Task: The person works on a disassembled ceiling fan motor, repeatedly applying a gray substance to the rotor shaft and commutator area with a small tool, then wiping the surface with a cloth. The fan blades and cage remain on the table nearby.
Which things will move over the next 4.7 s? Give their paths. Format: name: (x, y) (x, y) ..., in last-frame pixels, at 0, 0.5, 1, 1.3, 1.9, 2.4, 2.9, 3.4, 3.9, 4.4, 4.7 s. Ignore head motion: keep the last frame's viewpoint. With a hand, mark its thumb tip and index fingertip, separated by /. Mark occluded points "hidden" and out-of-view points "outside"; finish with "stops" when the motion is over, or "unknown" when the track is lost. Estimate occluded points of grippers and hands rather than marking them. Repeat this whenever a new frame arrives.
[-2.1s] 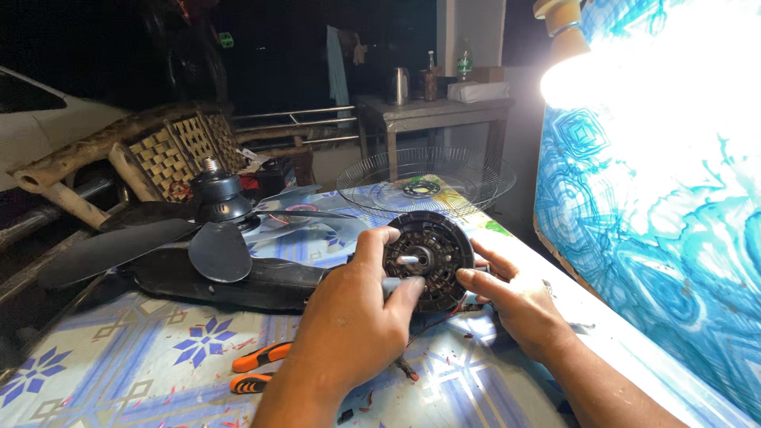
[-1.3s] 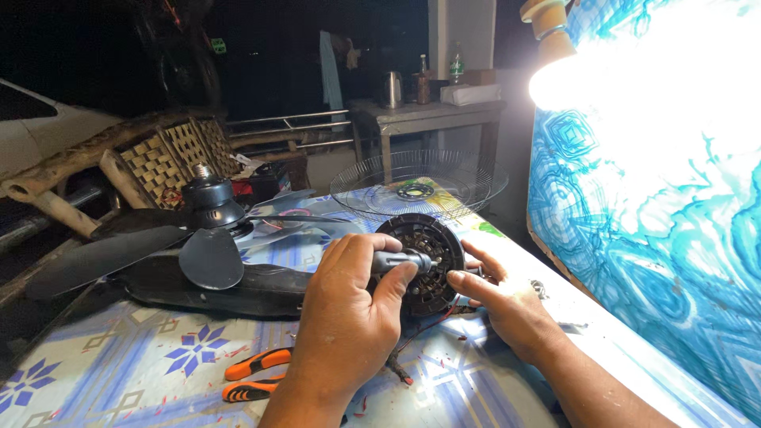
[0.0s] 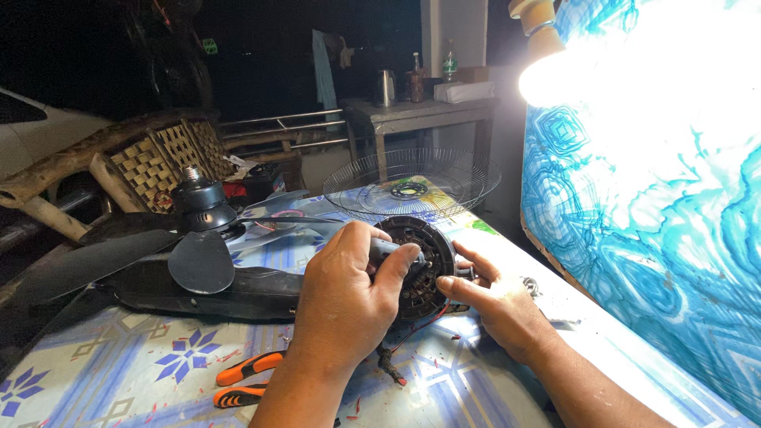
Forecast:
gray-handled screwdriver: (388, 251) (383, 258) (377, 247) (371, 249) (377, 251) (373, 250) (374, 248) (377, 261) stops
left hand: (412, 248)/(385, 246) (423, 250)/(373, 271) (409, 237)/(374, 260) (407, 239)/(371, 264) (407, 245)/(381, 253) (402, 238)/(373, 263) (399, 235)/(373, 226) (391, 263)/(376, 252) (407, 264)/(388, 259) (400, 260)/(383, 253) (397, 258)/(381, 253)

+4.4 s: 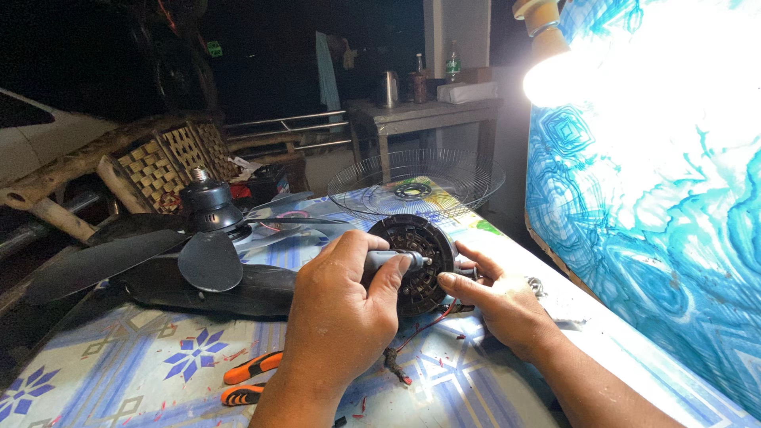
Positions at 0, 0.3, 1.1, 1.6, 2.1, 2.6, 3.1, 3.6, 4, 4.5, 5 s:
gray-handled screwdriver: (386, 260) (383, 260) (383, 261) (398, 264) (397, 255) (414, 259) (408, 258) (411, 259) (400, 258) (388, 260) (388, 253)
left hand: (403, 260)/(387, 253) (401, 258)/(385, 253) (401, 258)/(387, 253) (416, 266)/(405, 255) (412, 255)/(397, 248) (407, 253)/(394, 243) (397, 244)/(380, 234) (396, 247)/(371, 248) (405, 257)/(391, 227) (400, 253)/(373, 238) (399, 251)/(384, 251)

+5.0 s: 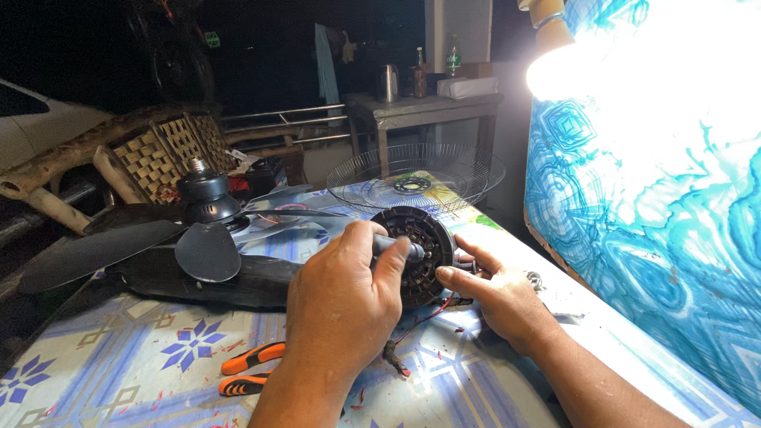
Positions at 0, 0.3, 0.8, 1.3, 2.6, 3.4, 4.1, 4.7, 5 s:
gray-handled screwdriver: (388, 245) (406, 251) (400, 249) (386, 249) (398, 252) (395, 256) (397, 261) stops
left hand: (399, 243)/(383, 243) (393, 241)/(392, 233) (401, 228)/(365, 240) (382, 223)/(364, 247) (388, 230)/(358, 262) (400, 245)/(369, 253) (391, 241)/(361, 279) (394, 237)/(363, 283) (393, 241)/(369, 275)

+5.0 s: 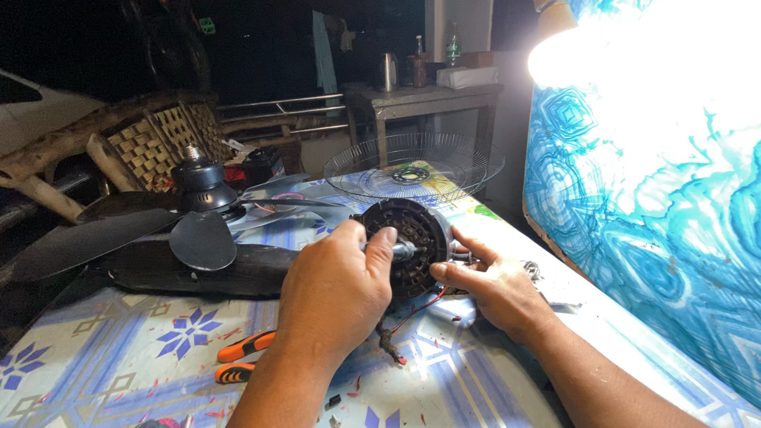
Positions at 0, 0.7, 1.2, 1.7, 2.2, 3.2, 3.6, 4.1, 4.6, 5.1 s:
black fan motor: (407, 246) (409, 249) (408, 251) (408, 253) (417, 255) (424, 257) stops
gray-handled screwdriver: (398, 250) (408, 255) (405, 255) (407, 261) (348, 238) (307, 286) (282, 319) (272, 334) (295, 393) (315, 356)
left hand: (390, 229)/(366, 264) (398, 235)/(376, 277) (397, 232)/(365, 278) (403, 243)/(369, 270) (318, 219)/(328, 242) (285, 243)/(292, 274) (261, 276)/(261, 304) (245, 295)/(257, 318) (307, 300)/(308, 294) (403, 304)/(405, 289)
right hand: (440, 272)/(457, 234) (444, 273)/(455, 233) (446, 274)/(454, 232) (448, 274)/(454, 231) (453, 267)/(447, 247) (455, 285)/(445, 266) outside/(333, 424) outside (372, 344)/(368, 340) (418, 298)/(409, 298)

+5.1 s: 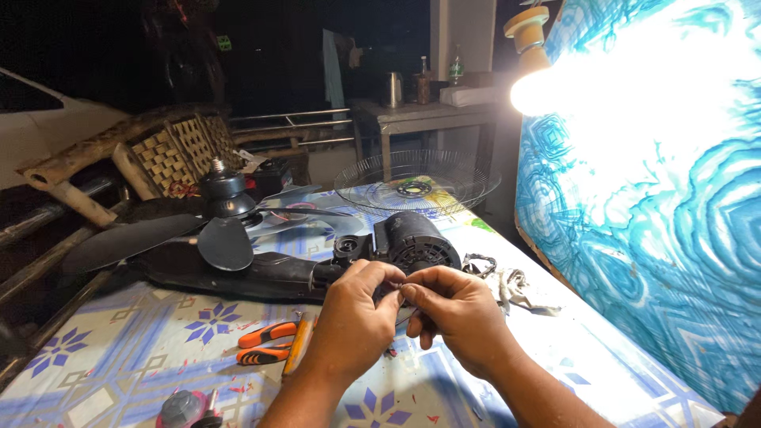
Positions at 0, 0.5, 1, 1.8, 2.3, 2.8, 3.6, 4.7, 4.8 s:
gray-handled screwdriver: (323, 336) (338, 309) (352, 284) (335, 275) (349, 340) hidden hidden hidden hidden
small metal screw: (398, 285) (383, 282) (382, 274) (362, 258) (375, 251) (381, 253) (382, 252) hidden hidden
left hand: (398, 291)/(400, 280) (381, 283)/(373, 280) (383, 277)/(379, 279) (363, 261)/(361, 261) (372, 254)/(368, 251) (382, 257)/(379, 250) (382, 256)/(376, 251) (384, 258)/(381, 256) (383, 258)/(382, 258)
right hand: (411, 288)/(403, 289) (459, 241)/(470, 229) (443, 237)/(440, 232) (438, 235)/(431, 231) (440, 233)/(433, 229) (441, 232)/(434, 227) (447, 241)/(436, 227) stops

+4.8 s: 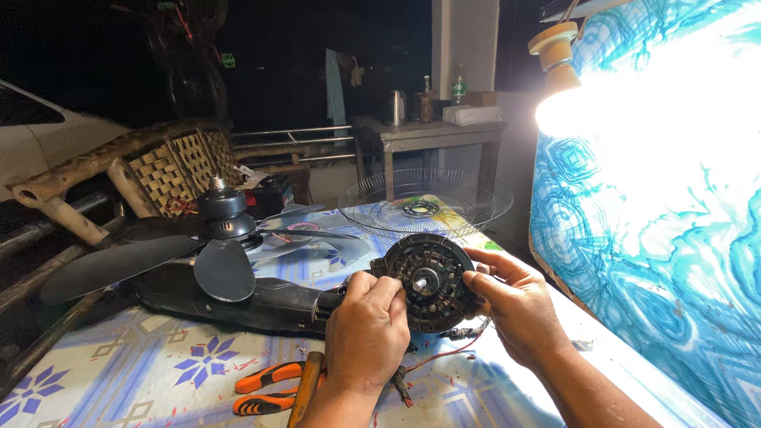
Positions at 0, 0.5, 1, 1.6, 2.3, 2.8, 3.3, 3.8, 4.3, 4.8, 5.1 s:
gray-handled screwdriver: hidden hidden hidden hidden hidden hidden hidden (347, 278) (355, 295) (355, 287) (354, 287)
left hand: (402, 293)/(400, 293) (404, 295)/(398, 301) (404, 298)/(398, 302) (399, 291)/(397, 289) (397, 290)/(397, 287) (396, 290)/(397, 287) (393, 293)/(397, 286) (352, 280)/(353, 258) (347, 266)/(336, 249) (342, 251)/(333, 248) (344, 256)/(333, 263)

